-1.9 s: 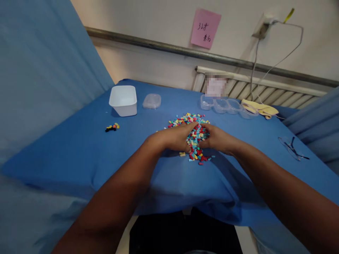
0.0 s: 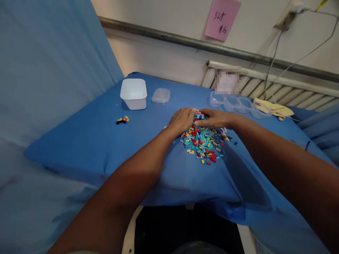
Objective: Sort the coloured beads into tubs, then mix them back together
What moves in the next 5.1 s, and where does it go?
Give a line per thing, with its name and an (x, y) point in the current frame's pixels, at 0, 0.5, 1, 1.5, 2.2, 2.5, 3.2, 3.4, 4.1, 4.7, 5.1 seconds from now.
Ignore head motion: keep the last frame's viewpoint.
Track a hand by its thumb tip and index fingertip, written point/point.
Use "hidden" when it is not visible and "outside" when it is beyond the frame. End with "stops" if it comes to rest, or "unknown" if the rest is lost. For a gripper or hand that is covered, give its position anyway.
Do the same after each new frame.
pile of coloured beads: (204, 138) (203, 139) (203, 140) (206, 137) (204, 135) (202, 135) (203, 139) (202, 140) (198, 134) (196, 140) (194, 137)
left hand: (194, 109)/(194, 116) (195, 108)/(195, 114) (210, 120)/(199, 131) (194, 148)/(200, 125) (203, 124)/(204, 100) (202, 116)/(203, 97) (193, 120)/(203, 114) (191, 120)/(202, 116) (189, 107)/(193, 105) (187, 102)/(190, 109) (196, 106)/(195, 117)
right hand: (195, 127)/(195, 117) (196, 134)/(190, 118) (215, 140)/(208, 135) (219, 156)/(214, 129) (205, 127)/(205, 110) (207, 119)/(205, 102) (206, 122)/(204, 124) (205, 128)/(197, 122) (205, 162)/(206, 130) (190, 125)/(185, 115) (198, 135)/(196, 127)

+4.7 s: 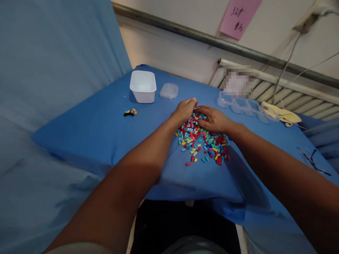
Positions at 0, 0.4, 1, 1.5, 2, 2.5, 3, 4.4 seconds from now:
pile of coloured beads: (201, 138) (201, 134) (211, 130) (203, 137) (206, 136) (207, 137) (208, 137) (203, 138)
left hand: (196, 98)/(198, 106) (205, 103)/(202, 115) (205, 96)/(204, 106) (193, 92)/(193, 103) (191, 92)/(193, 102) (197, 96)/(196, 108) (201, 97)/(205, 107) (198, 93)/(204, 104)
right hand: (197, 122)/(192, 112) (205, 133)/(202, 125) (185, 164)/(184, 138) (190, 122)/(186, 115) (216, 107)/(214, 112) (209, 98)/(204, 103) (205, 103)/(196, 107) (221, 101)/(203, 106)

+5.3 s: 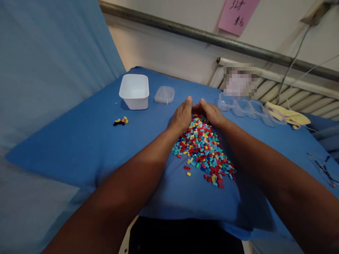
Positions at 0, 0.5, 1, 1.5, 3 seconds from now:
pile of coloured beads: (202, 146) (203, 147) (211, 155) (205, 150) (206, 144)
left hand: (190, 95)/(196, 104) (200, 96)/(206, 112) (222, 128)/(218, 129) (199, 172)/(208, 133) (211, 96)/(212, 107)
right hand: (200, 97)/(191, 111) (222, 97)/(199, 117) (242, 145)/(223, 132) (201, 177)/(209, 135) (205, 116)/(205, 108)

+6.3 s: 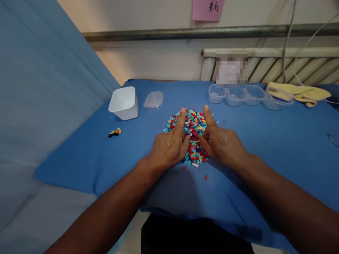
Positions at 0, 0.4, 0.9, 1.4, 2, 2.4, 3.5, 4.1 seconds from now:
pile of coloured beads: (193, 134) (191, 133) (193, 136) (191, 133) (192, 137) (191, 136) (189, 140) (195, 133)
left hand: (188, 138)/(182, 111) (190, 136)/(176, 108) (185, 154)/(176, 126) (194, 153)/(191, 128) (186, 126)/(190, 114) (184, 107)/(188, 114) (188, 159)/(185, 128) (192, 129)/(194, 120)
right hand: (201, 137)/(205, 105) (201, 135)/(210, 103) (215, 153)/(216, 134) (199, 148)/(194, 133) (196, 128)/(188, 114) (197, 105)/(196, 116) (191, 166)/(187, 130) (195, 130)/(190, 120)

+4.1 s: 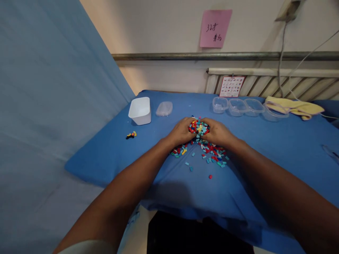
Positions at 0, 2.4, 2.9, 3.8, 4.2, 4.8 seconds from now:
pile of coloured beads: (200, 138) (197, 143) (206, 145) (198, 146) (201, 143) (207, 142)
left hand: (197, 133)/(200, 126) (197, 103)/(195, 108) (213, 153)/(213, 136) (200, 124)/(195, 120) (205, 167)/(200, 135) (209, 144)/(206, 128)
right hand: (200, 135)/(196, 125) (233, 119)/(217, 123) (221, 127)/(209, 129) (191, 153)/(192, 128) (205, 141)/(203, 124) (220, 132)/(215, 127)

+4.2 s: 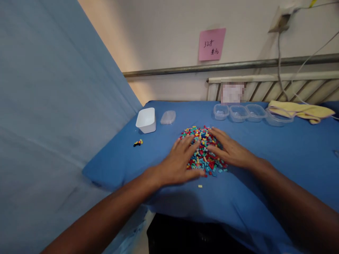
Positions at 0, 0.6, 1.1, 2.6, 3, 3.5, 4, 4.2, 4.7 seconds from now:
pile of coloured beads: (202, 150) (209, 148) (208, 149) (200, 144) (200, 144) (199, 145) (197, 147) (195, 146) (195, 143)
left hand: (205, 173)/(202, 142) (211, 150)/(208, 134) (203, 152)/(201, 137) (193, 127)/(192, 128) (192, 125)/(195, 129) (193, 125)/(197, 123) (197, 134)/(199, 127) (196, 131)/(199, 127) (177, 116)/(186, 119)
right hand: (206, 148)/(204, 130) (221, 138)/(217, 134) (221, 139)/(214, 135) (218, 142)/(213, 141) (218, 140)/(215, 141) (213, 145)/(209, 132) (194, 155)/(195, 133) (192, 153)/(194, 132) (185, 157)/(182, 140)

